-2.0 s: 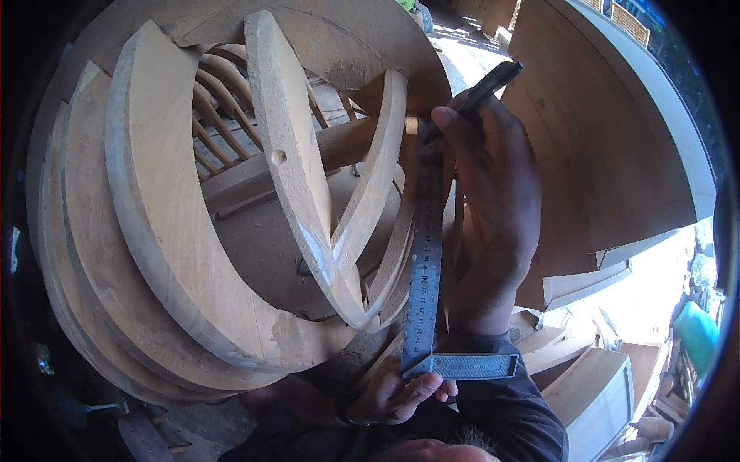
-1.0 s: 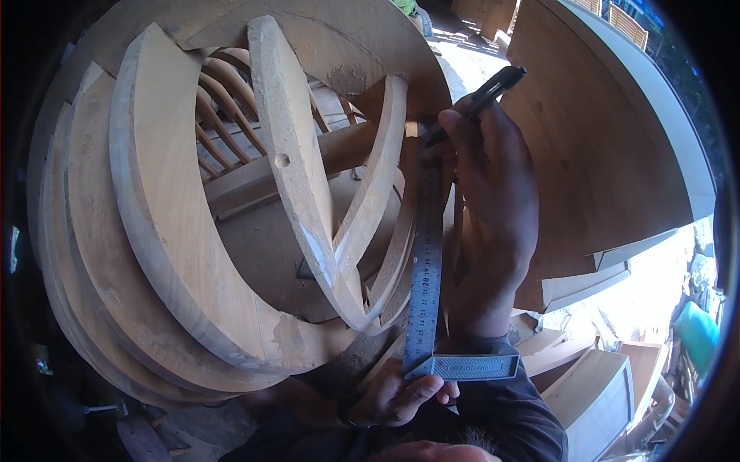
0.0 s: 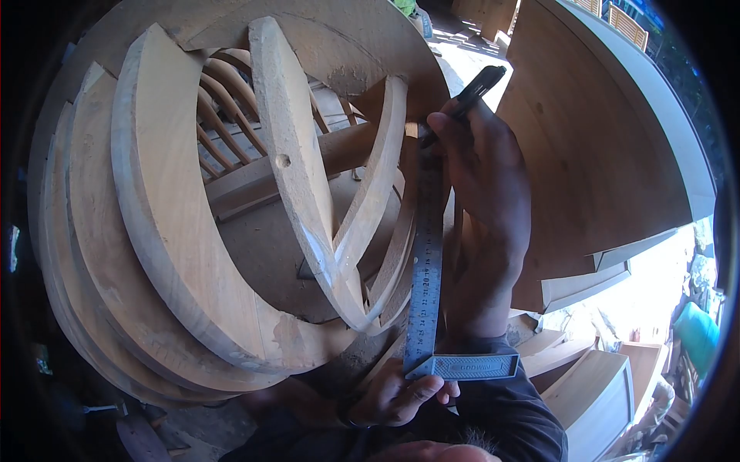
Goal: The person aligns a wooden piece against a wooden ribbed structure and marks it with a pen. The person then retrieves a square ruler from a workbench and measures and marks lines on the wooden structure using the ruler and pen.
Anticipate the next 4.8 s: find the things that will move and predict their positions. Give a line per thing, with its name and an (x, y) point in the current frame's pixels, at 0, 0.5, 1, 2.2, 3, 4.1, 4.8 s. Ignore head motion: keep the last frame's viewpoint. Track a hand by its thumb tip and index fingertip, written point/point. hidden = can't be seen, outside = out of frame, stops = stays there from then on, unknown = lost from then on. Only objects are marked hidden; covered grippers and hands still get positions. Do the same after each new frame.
metal try square ruler: (424, 283) (424, 286) (430, 305) (417, 339) (413, 344) stops
black pen: (464, 104) (456, 103) (544, 132) (483, 261) (494, 272) (450, 286) (500, 305)
curved wooden strip: hidden hidden hidden hidden (388, 350) (357, 352) (387, 418)
left hand: (436, 380)/(450, 383) (435, 379)/(451, 384) (445, 398)/(457, 399) (379, 379)/(374, 375) (374, 379)/(365, 369) (333, 375)/(329, 369) (301, 444)/(316, 413)
right hand: (435, 119)/(444, 122) (429, 120)/(441, 124) (499, 113)/(488, 107) (466, 255)/(469, 235) (473, 250)/(475, 235) (449, 275)/(457, 265) (480, 310)/(488, 299)

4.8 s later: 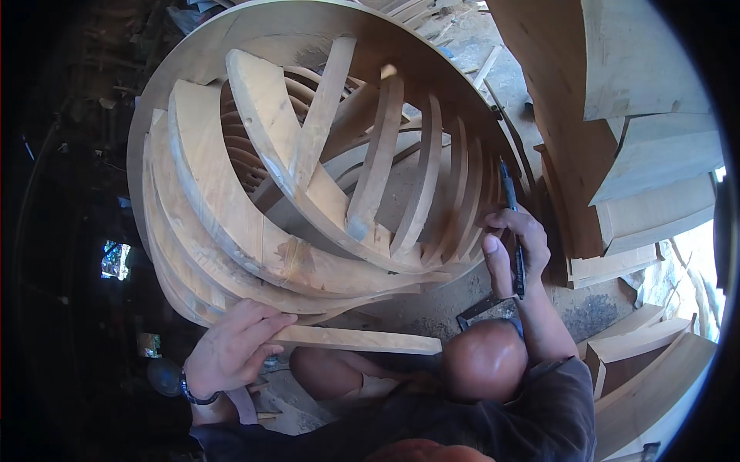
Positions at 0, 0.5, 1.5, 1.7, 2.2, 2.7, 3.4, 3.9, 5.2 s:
black pen: (515, 229) (492, 189) (456, 156) (462, 141) (465, 133) (462, 140) (470, 144) (474, 141) (307, 115)
curved wooden strip: (347, 340) (340, 120) (344, 82) (347, 78) (345, 65) (342, 75) (349, 74) (350, 70) (293, 51)
left hand: (279, 350)/(291, 318) (268, 143)/(270, 97) (243, 59)/(248, 50) (241, 62)/(248, 51) (239, 48)/(246, 39) (241, 46)/(234, 54) (247, 48)/(248, 63) (245, 49)/(253, 57) (234, 68)/(242, 47)
right hand: (486, 236)/(493, 220) (447, 181)/(458, 140) (436, 146)/(439, 123) (440, 133)/(441, 111) (440, 123)/(443, 107) (439, 128)/(439, 111) (447, 131)/(446, 109) (455, 127)/(451, 107) (282, 115)/(266, 105)

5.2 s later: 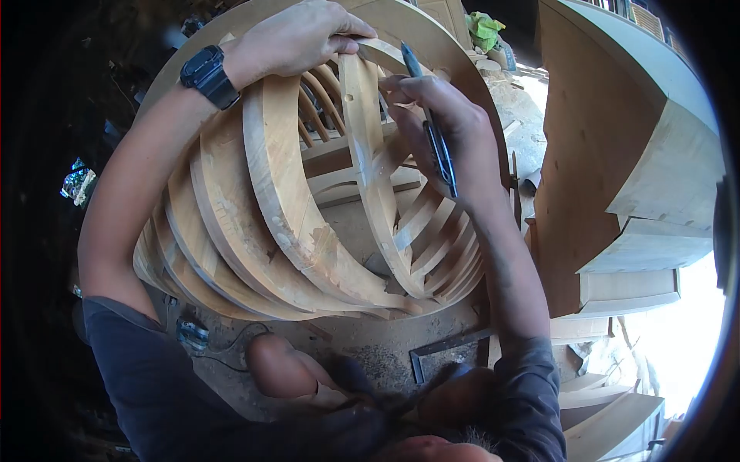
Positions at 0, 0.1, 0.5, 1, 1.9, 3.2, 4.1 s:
black pen: (431, 125) (401, 109) (448, 158) (482, 224) (456, 158) (423, 110) (509, 194)
curved wooden strip: (395, 59) (407, 61) (425, 80) (452, 108) (427, 83) (394, 59) (450, 101)
right hand: (405, 112)/(401, 96) (381, 106)/(380, 92) (409, 149)/(428, 134) (451, 213)/(466, 205) (420, 143)/(437, 131) (397, 102)/(413, 89) (492, 178)/(505, 173)

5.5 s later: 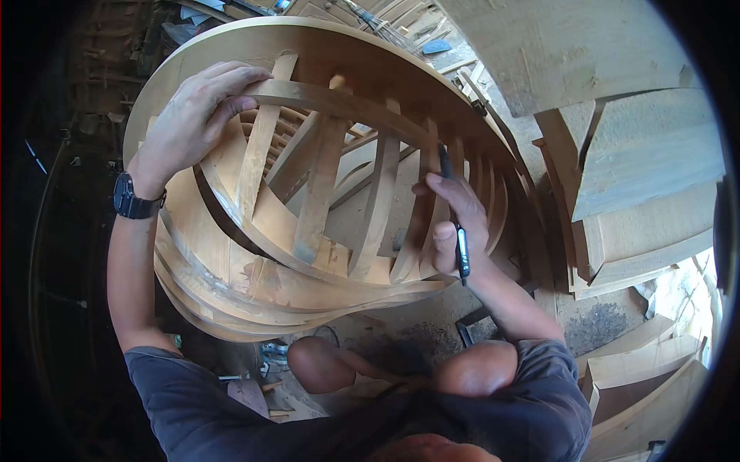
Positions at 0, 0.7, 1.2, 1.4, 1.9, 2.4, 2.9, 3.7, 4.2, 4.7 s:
black pen: (456, 217) (447, 219) (448, 224) (447, 222) (473, 155) (472, 139) (468, 167) (446, 175) stops
curved wooden strip: (347, 106) (345, 106) (343, 105) (346, 106) (340, 73) (335, 77) (331, 84) (330, 103) (338, 108) (327, 104)
right hand: (435, 226)/(430, 179) (403, 220)/(397, 201) (398, 226)/(397, 209) (399, 224)/(396, 206) (429, 154)/(429, 142) (420, 146)/(420, 134) (437, 144)/(443, 118) (416, 154)/(423, 130) stops

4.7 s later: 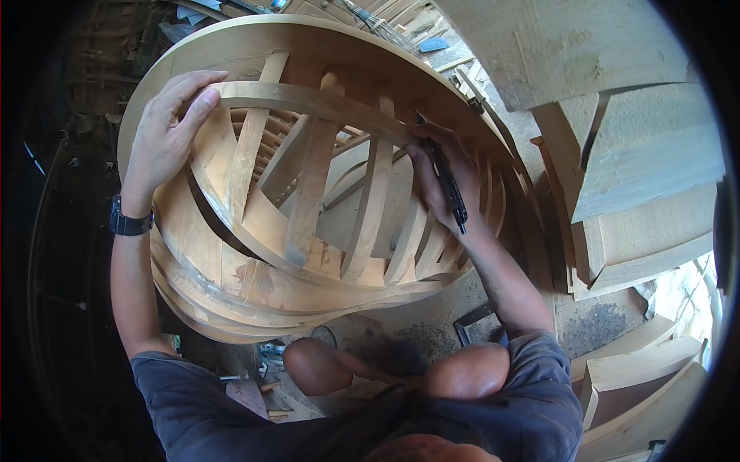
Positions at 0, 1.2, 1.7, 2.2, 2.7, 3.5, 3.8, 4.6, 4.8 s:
black pen: (444, 176) (412, 124) (426, 137) (440, 144) (418, 109) (445, 124) (452, 130) (456, 137) (464, 138)
curved wooden strip: (317, 103) (251, 96) (257, 97) (260, 95) (248, 101) (262, 96) (265, 93) (253, 73) (257, 71)
left hand: (211, 93)/(221, 75) (174, 109)/(178, 85) (175, 109)/(182, 86) (171, 111)/(185, 84) (172, 120)/(184, 91) (172, 118)/(182, 95) (174, 114)/(183, 93) (161, 100)/(173, 74) (162, 96)/(175, 71)
right hand: (414, 149)/(418, 127) (382, 113)/(373, 99) (406, 142)/(388, 116) (400, 139)/(395, 111) (390, 138)/(384, 101) (406, 145)/(399, 109) (411, 143)/(402, 109) (405, 123)/(405, 88) (414, 117)/(414, 85)

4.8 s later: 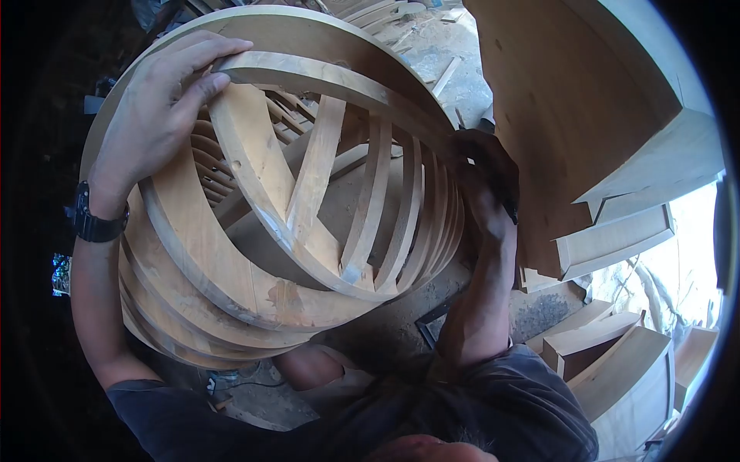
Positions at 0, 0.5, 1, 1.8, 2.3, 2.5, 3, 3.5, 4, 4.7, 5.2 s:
black pen: (496, 185) (473, 186) (469, 187) (473, 180) (472, 183) (474, 182) (473, 188) (473, 190) (464, 198) (474, 190) (471, 188)
curved wooden strip: (349, 85) (340, 112) (331, 107) (346, 103) (346, 96) (349, 94) (350, 83) (358, 82) (355, 80) (349, 75) (354, 71)
left hand: (216, 72)/(239, 44) (218, 94)/(241, 70) (214, 104)/(238, 65) (260, 266)/(259, 198) (351, 403)/(357, 356) (415, 363)/(422, 315) (461, 238)/(421, 189) (441, 182)/(438, 158) (428, 170)/(447, 147) (428, 167)/(448, 156) (442, 170)/(456, 161)
right hand: (461, 162)/(461, 135) (442, 172)/(436, 149) (440, 176)/(434, 149) (448, 173)/(438, 147) (442, 175)/(437, 148) (444, 170)/(438, 146) (441, 173)/(436, 148) (444, 178)/(437, 148) (434, 181)/(429, 153) (440, 170)/(437, 141) (436, 166)/(437, 141)

